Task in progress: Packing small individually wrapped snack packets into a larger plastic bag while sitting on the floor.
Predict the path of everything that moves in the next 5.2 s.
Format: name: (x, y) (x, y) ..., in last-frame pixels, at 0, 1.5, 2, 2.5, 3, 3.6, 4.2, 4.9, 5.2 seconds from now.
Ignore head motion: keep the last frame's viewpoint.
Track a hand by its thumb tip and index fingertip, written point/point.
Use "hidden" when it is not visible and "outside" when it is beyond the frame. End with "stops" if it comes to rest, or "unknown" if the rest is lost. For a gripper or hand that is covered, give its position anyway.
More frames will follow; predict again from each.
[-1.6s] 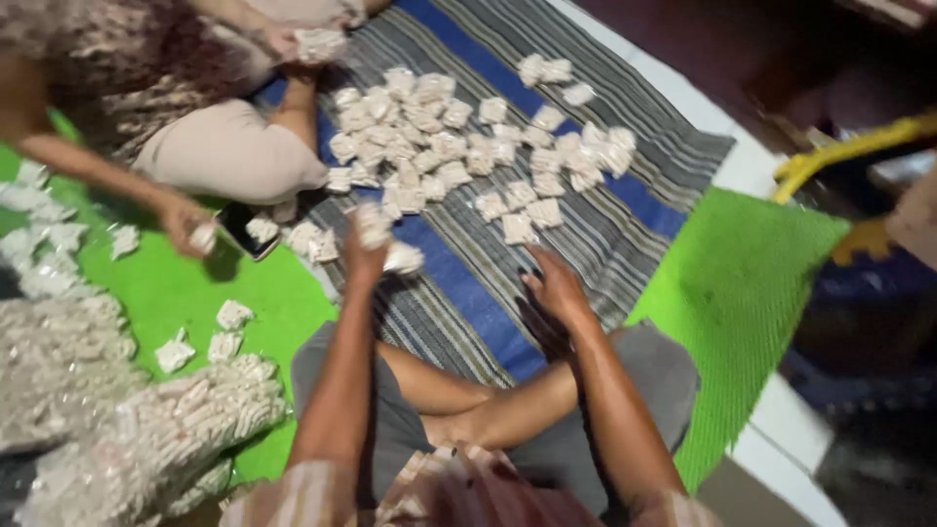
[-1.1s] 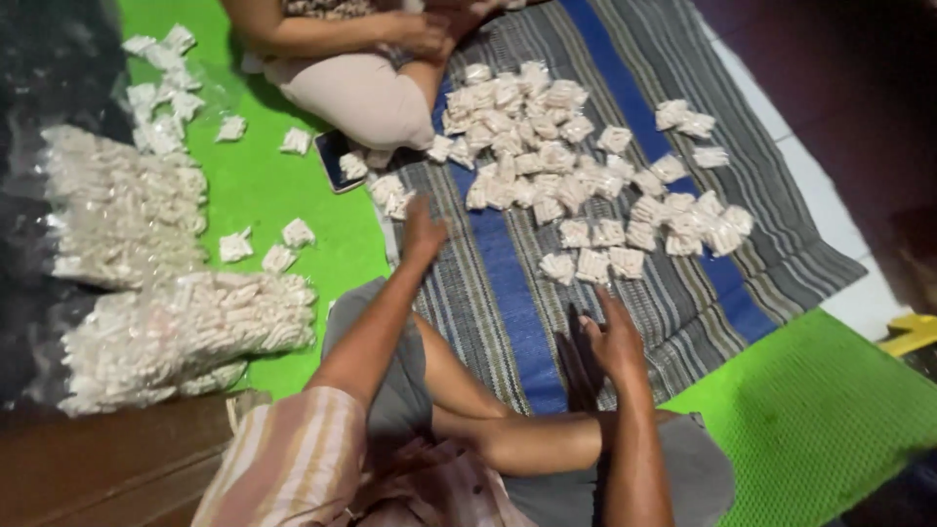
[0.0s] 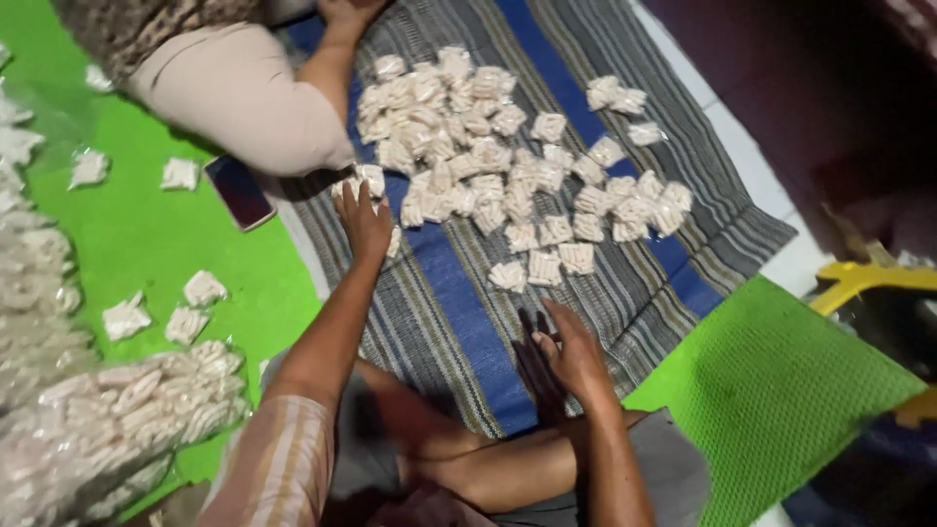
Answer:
clear plastic bag: hidden (326, 293) (326, 293) (326, 293) (326, 293) (326, 293) (362, 290) (499, 405) (501, 420)
pair of white snack packets: (195, 306) (218, 293) (222, 246) hidden hidden hidden hidden hidden hidden
left hand: (386, 205)/(365, 183) (238, 295)/(202, 279) (252, 245)/(199, 229) (463, 292)/(425, 247) (282, 492)/(247, 484) (309, 278)/(272, 282) (373, 302)/(376, 282) (491, 468)/(504, 396) (445, 433)/(446, 409)
right hand: (539, 335)/(544, 299) (546, 348)/(549, 312) (535, 347)/(544, 312) (532, 342)/(539, 306) (530, 354)/(537, 320) (552, 348)/(561, 313) (541, 359)/(551, 323) (492, 425)/(495, 401) (522, 420)/(512, 401)

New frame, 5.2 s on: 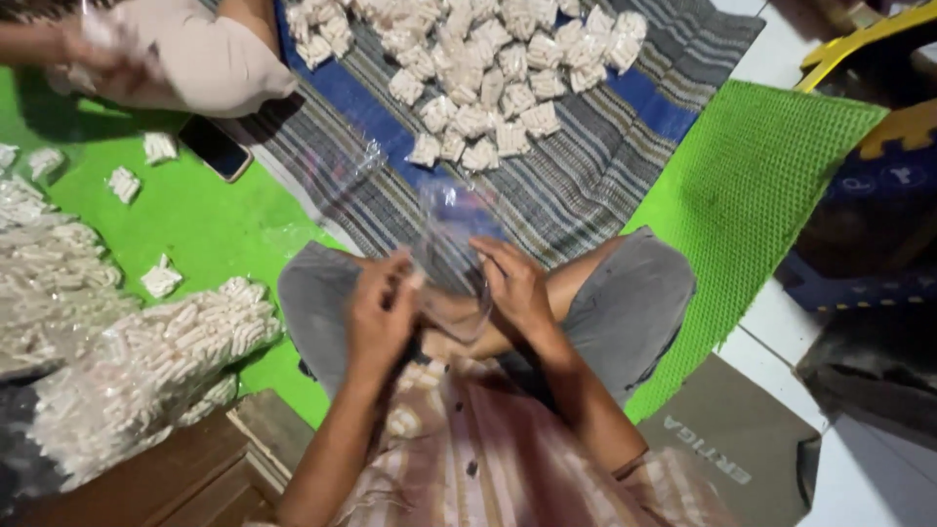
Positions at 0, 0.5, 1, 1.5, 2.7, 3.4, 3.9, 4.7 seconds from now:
clear plastic bag: (457, 256) (445, 269) (465, 241) (489, 237) (523, 244) (485, 237) (456, 228) (431, 223)
left hand: (415, 282)/(409, 262) (386, 213)/(384, 196) (423, 204)/(402, 178) (425, 191)/(400, 163) (420, 179)/(426, 158) (416, 192)/(424, 179) (401, 176)/(390, 170) (403, 219)/(377, 214)
right hand: (486, 260)/(470, 245) (473, 285)/(456, 279) (543, 258)/(525, 249) (569, 258)/(561, 252) (627, 260)/(624, 255) (545, 260)/(535, 256) (519, 253)/(510, 252) (487, 172)/(486, 149)

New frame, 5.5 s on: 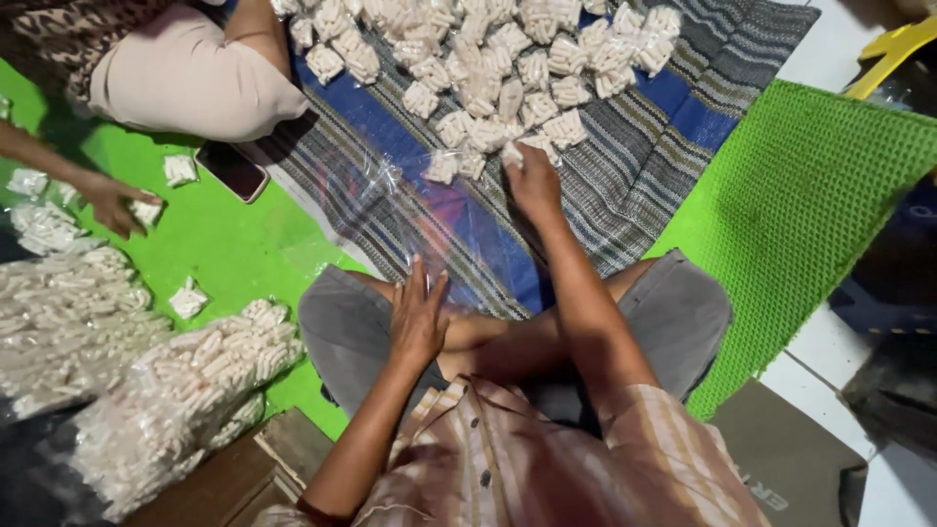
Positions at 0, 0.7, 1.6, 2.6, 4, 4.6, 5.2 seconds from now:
clear plastic bag: (447, 242) (453, 253) (488, 237) (546, 227) (530, 259) (537, 274) (500, 293)
white snack packet: (512, 154) (496, 256) (498, 264) (516, 188) (487, 197) (484, 203) (433, 219)
left hand: (445, 318)/(444, 274) (442, 294)/(447, 277) (483, 275)/(497, 250) (580, 317)/(583, 282) (470, 221)/(453, 191) (475, 214)/(491, 191) (448, 221)/(456, 224)
right hand: (512, 165)/(515, 145) (497, 282)/(498, 244) (499, 282)/(504, 257) (516, 214)/(543, 189) (487, 234)/(508, 209) (502, 248)/(507, 223) (471, 253)/(464, 222)

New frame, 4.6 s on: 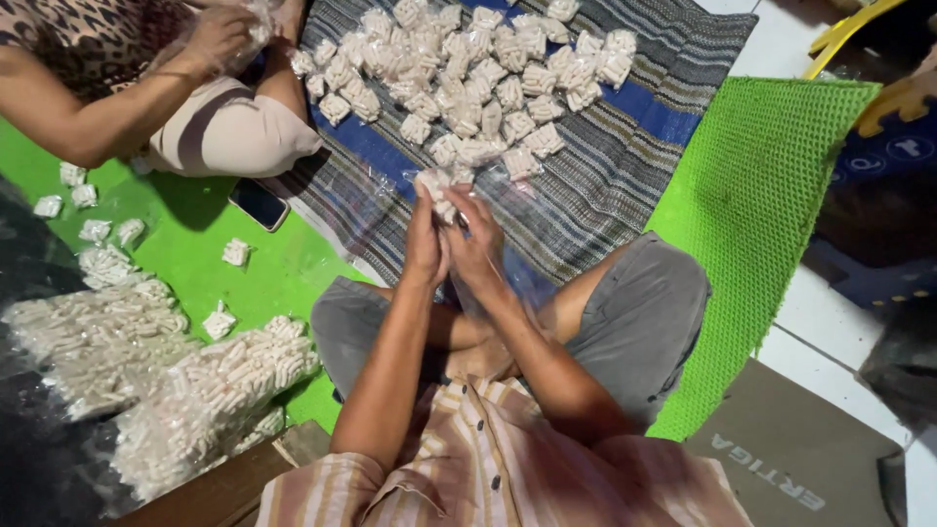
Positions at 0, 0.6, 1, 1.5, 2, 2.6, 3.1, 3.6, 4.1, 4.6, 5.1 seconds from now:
clear plastic bag: (483, 242) (457, 269) (444, 272) (420, 262) (428, 274) (427, 262) (443, 248) (440, 243) (445, 230) (476, 238) (480, 246)
white snack packet: (435, 190) (395, 214) (380, 228) (339, 228) (350, 224) (342, 211) (349, 195) (356, 198) (371, 187) (411, 190) (417, 198)
white snack packet: (520, 162) (520, 162) (520, 162) (520, 162) (520, 162) (523, 176) (547, 309) (530, 305) (510, 288) (493, 249) (462, 225)
left hand: (416, 190)/(437, 177) (399, 205)/(412, 213) (385, 216)/(396, 224) (338, 215)/(350, 225) (350, 212)/(365, 222) (341, 199)/(354, 206) (346, 182)/(360, 188) (348, 184)/(363, 191) (367, 173)/(378, 186) (413, 177)/(424, 185) (423, 190)/(436, 193)
right hand: (446, 220)/(444, 194) (425, 234)/(415, 205) (403, 262)/(391, 230) (488, 314)/(482, 303) (511, 167)/(507, 142) (513, 188)/(531, 176) (548, 315)/(544, 287) (518, 322)/(523, 290) (507, 306)/(508, 269) (491, 269)/(502, 237) (457, 241)/(465, 213)

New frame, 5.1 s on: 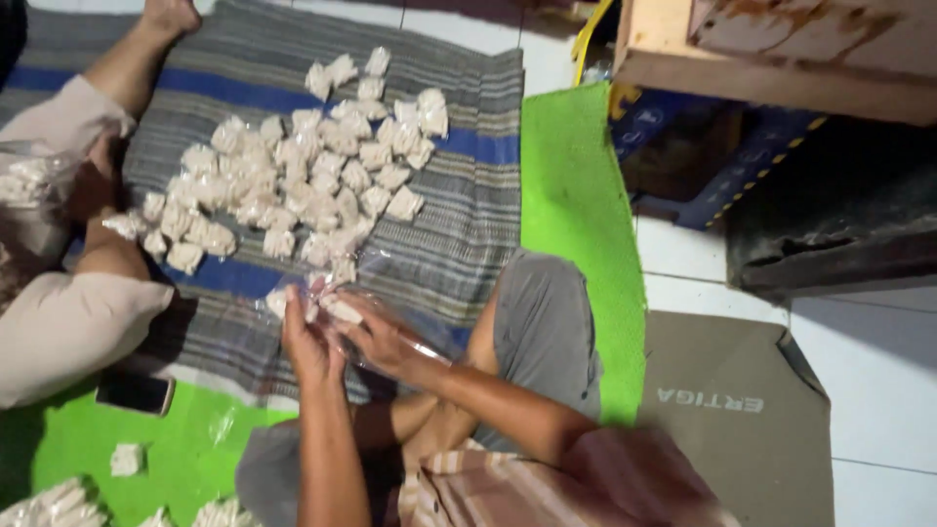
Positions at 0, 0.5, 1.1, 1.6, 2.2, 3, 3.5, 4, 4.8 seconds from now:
clear plastic bag: (366, 319) (364, 320) (375, 333) (360, 340) (361, 338) (361, 337) (378, 341) (389, 333) (378, 311)
white snack packet: (286, 303) (271, 310) (291, 306) (284, 314) (274, 319) (285, 323) (304, 331) (329, 327) (315, 310)
white snack packet: (341, 309) (330, 299) (312, 299) (284, 318) (291, 318) (297, 321) (307, 320) (341, 315) (324, 296)
left hand: (288, 294)/(304, 290) (271, 296)/(289, 293) (286, 298)/(309, 309) (252, 311)/(279, 295) (270, 305)/(274, 298) (305, 319)/(318, 306) (326, 323)/(332, 328) (351, 310)/(358, 314) (344, 307)/(342, 303)
right hand: (338, 326)/(335, 297) (340, 316)/(339, 280) (330, 314)/(321, 282) (309, 324)/(305, 294) (317, 322)/(309, 295) (324, 331)/(315, 298) (342, 338)/(334, 310) (361, 333)/(352, 309) (375, 334)/(359, 316)

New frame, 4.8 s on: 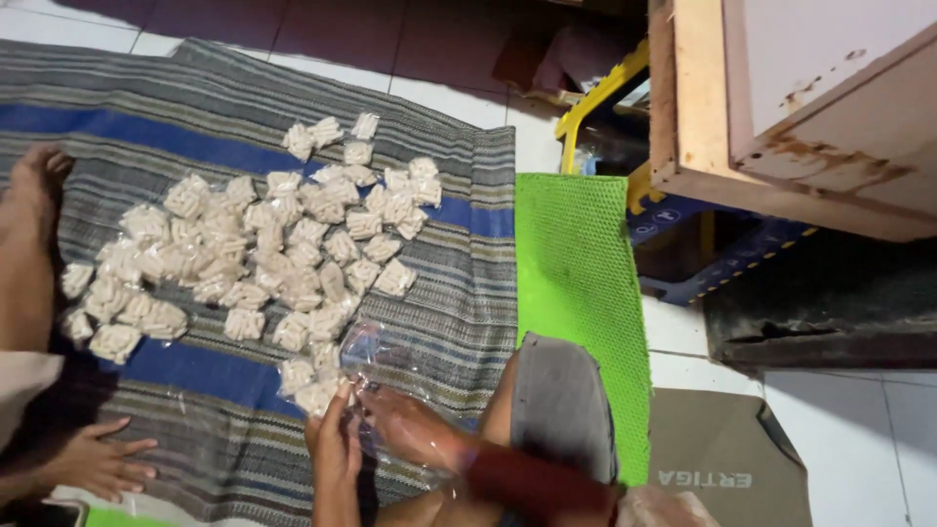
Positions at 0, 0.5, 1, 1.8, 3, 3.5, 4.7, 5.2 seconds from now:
clear plastic bag: (381, 395) (371, 401) (325, 402) (349, 396) (390, 377) (391, 375) (393, 404) (383, 437)
white snack packet: (312, 397) (298, 397) (227, 423) (245, 398) (295, 375) (303, 374) (323, 392) (341, 443)
white snack packet: (331, 386) (318, 381) (250, 404) (268, 377) (319, 361) (325, 357) (340, 379) (357, 425)
white snack packet: (394, 278) (394, 278) (394, 278) (435, 275) (391, 360) (384, 357) (367, 387) (374, 418)
left hand: (344, 392)/(340, 387) (329, 382)/(317, 380) (249, 404)/(252, 399) (271, 378)/(274, 383) (325, 362)/(326, 360) (334, 366)/(326, 361) (340, 391)/(351, 392) (359, 419)/(313, 451)
right hand: (378, 421)/(360, 401) (375, 413)/(354, 385) (429, 345)/(438, 350) (426, 295)/(445, 261) (394, 379)/(401, 339) (400, 367)/(394, 347) (387, 395)/(376, 363) (358, 403)/(356, 395)

